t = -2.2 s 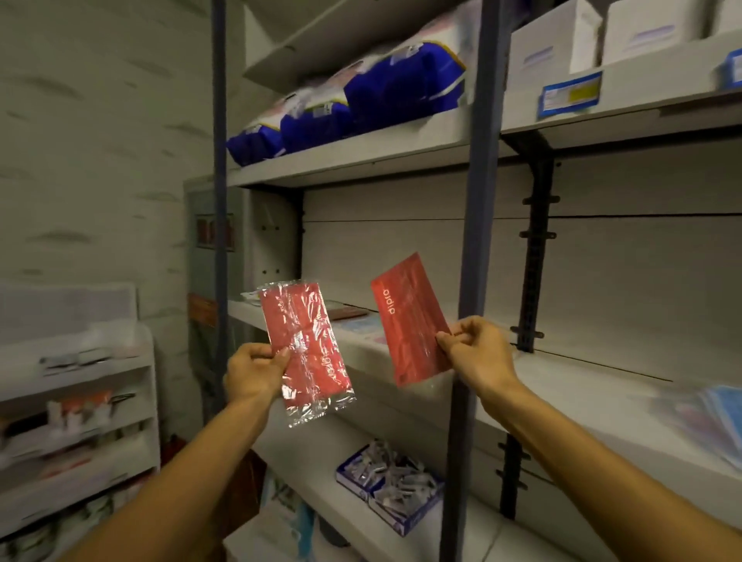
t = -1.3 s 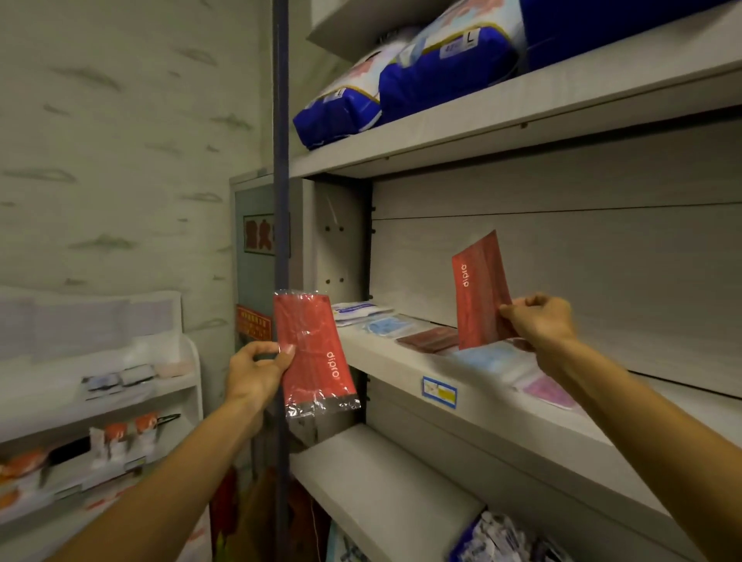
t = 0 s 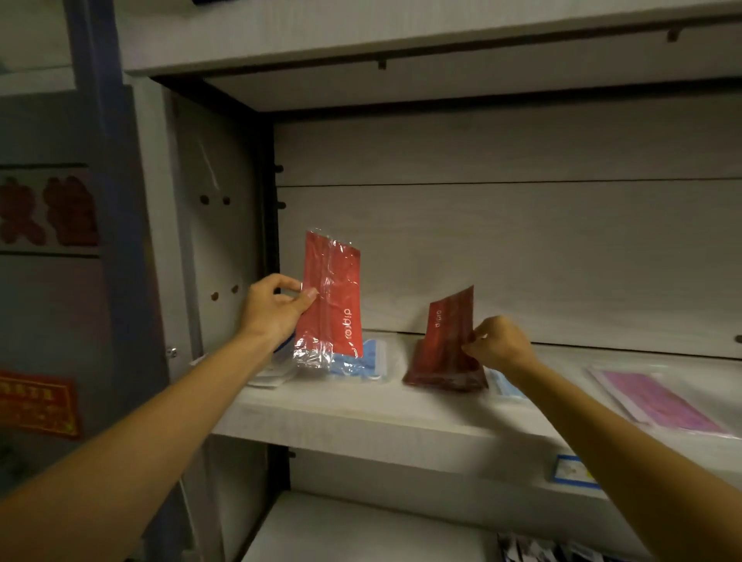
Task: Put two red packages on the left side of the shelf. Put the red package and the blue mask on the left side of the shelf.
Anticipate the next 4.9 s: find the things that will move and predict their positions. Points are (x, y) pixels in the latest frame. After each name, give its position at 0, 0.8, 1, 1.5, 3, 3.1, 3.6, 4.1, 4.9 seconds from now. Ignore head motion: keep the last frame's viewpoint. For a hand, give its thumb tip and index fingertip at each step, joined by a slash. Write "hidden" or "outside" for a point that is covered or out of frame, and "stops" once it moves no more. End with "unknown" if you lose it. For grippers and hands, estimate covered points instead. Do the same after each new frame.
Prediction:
red packaged mask: (332, 301) (416, 329) (433, 347) (426, 359) stops
red packaged mask: (448, 336) (459, 366) (459, 366) hidden hidden hidden hidden hidden hidden
left hand: (317, 289)/(306, 287) (405, 310)/(395, 310) (429, 332)/(415, 331) (428, 335)/(406, 331) outside outside outside outside outside
right hand: (469, 347)/(471, 350) (542, 322)/(551, 319) (555, 326)/(560, 323) (551, 339)/(552, 330) outside outside unknown

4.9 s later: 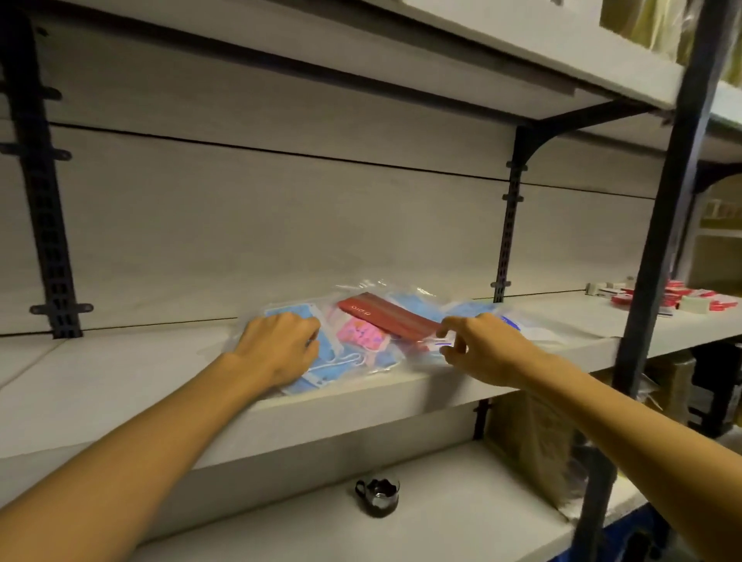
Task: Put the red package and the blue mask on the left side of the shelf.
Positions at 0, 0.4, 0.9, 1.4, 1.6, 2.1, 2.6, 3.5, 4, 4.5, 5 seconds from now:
red packaged mask: (388, 316) (388, 316) (396, 319) (391, 320) (388, 320) (400, 301) (410, 298) (298, 340) outside hidden hidden
blue mask with purple print in clear bag: (473, 311) (473, 311) (473, 311) (471, 308) (471, 309) (483, 314) (494, 300) (391, 254) (161, 361) outside outside
left hand: (316, 333)/(310, 333) (347, 315)/(338, 317) (393, 309)/(357, 312) (383, 310)/(361, 311) (377, 302)/(371, 298) (384, 280)/(377, 275) (394, 279)/(387, 277) (244, 328)/(237, 341) unknown
right hand: (440, 347)/(434, 332) (473, 314)/(470, 305) (491, 308)/(505, 316) (479, 313)/(495, 310) (479, 316)/(494, 309) (504, 316)/(509, 312) (519, 303)/(517, 300) (423, 255)/(419, 249) (229, 358)/(229, 336) outside outside

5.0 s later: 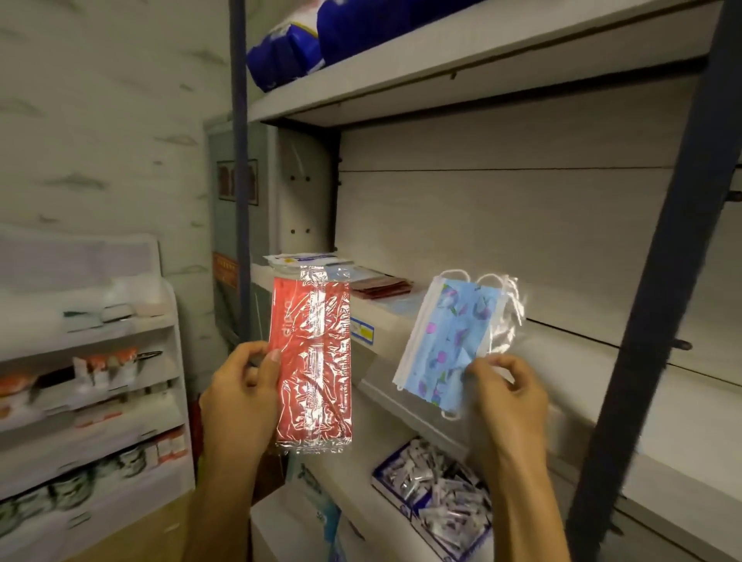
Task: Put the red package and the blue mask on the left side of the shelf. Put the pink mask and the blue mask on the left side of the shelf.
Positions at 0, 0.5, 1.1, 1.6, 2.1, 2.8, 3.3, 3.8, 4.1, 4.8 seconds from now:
red packaged mask: (312, 360) (304, 312) (240, 271) (266, 251) (346, 262) (353, 274) stops
blue mask with purple print in clear bag: (451, 343) (448, 316) (389, 293) (392, 259) (418, 274) (414, 268) (375, 231) (348, 253) (328, 269) (328, 269)
left hand: (276, 346)/(275, 343) (281, 308)/(282, 308) (234, 268)/(237, 269) (267, 249)/(267, 249) (346, 257)/(347, 261) (356, 252)/(356, 254) (315, 231)/(319, 233) (297, 230)/(298, 230) (293, 233)/(291, 232) (295, 244)/(300, 243)
right hand: (468, 365)/(472, 369) (443, 324)/(444, 313) (350, 285)/(358, 278) (358, 262)/(357, 259) (401, 254)/(399, 252) (395, 244)/(397, 239) (347, 228)/(352, 226) (310, 242)/(330, 244) (314, 242)/(313, 261) (316, 256)/(325, 261)

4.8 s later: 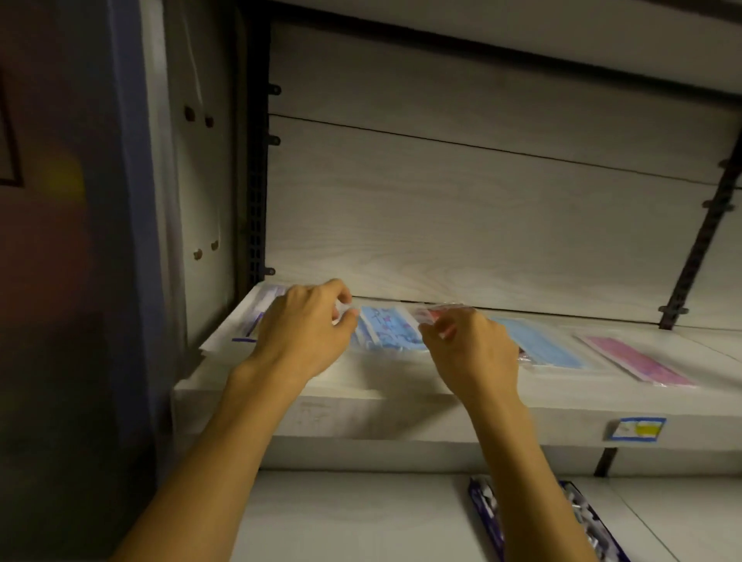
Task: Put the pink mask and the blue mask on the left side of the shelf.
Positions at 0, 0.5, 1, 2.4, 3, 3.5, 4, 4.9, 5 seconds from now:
left hand: (357, 303)/(349, 296) (551, 335)/(535, 322) outside outside outside outside outside outside outside
right hand: (420, 317)/(430, 321) (593, 338)/(596, 331) outside outside outside outside outside outside outside

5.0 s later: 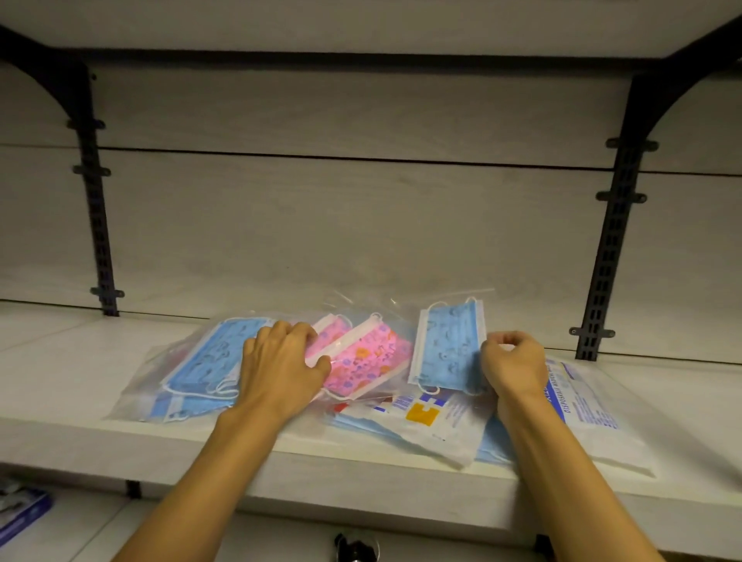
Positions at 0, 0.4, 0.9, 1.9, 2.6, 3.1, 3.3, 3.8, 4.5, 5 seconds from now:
pink patterned mask in clear bag: (364, 357) (358, 354) (352, 351) (147, 321) outside outside outside outside outside outside
blue patterned mask in clear bag: (450, 346) (462, 349) (451, 341) (310, 313) outside outside outside outside outside outside
left hand: (327, 352)/(315, 332) (309, 334)/(306, 334) (307, 337)/(308, 331) (84, 375)/(83, 352) outside outside outside outside outside outside
right hand: (492, 339)/(490, 336) (480, 337)/(496, 337) (476, 348)/(484, 333) (333, 307)/(335, 305) outside outside outside outside outside outside

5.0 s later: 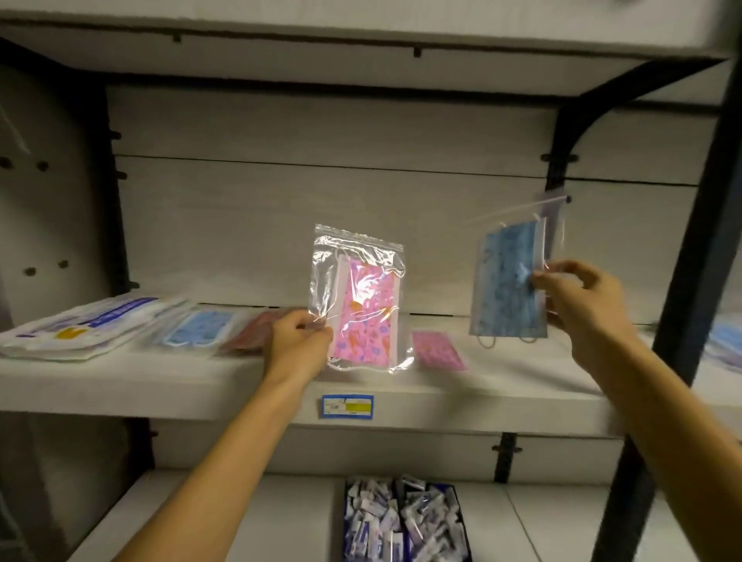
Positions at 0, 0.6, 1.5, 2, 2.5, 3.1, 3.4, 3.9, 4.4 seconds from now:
pink patterned mask in clear bag: (364, 311) (444, 327) (443, 350) stops
blue patterned mask in clear bag: (509, 280) (535, 273) (482, 284) (372, 273) (264, 274) (395, 283) (492, 301) (531, 335) (530, 353)
left hand: (324, 334)/(329, 326) (414, 335)/(416, 333) (340, 301)/(335, 285) (212, 290)/(213, 277) (129, 285)/(136, 274) (262, 294)/(270, 284) (338, 305)/(342, 295) (377, 311)/(377, 302) (394, 317)/(393, 308)
right hand: (529, 276)/(531, 270) (554, 268)/(552, 264) (495, 276)/(494, 273) (387, 265)/(389, 260) (288, 264)/(291, 265) (414, 272)/(418, 270) (507, 288)/(506, 286) (537, 315)/(540, 314) (545, 310)/(544, 303)

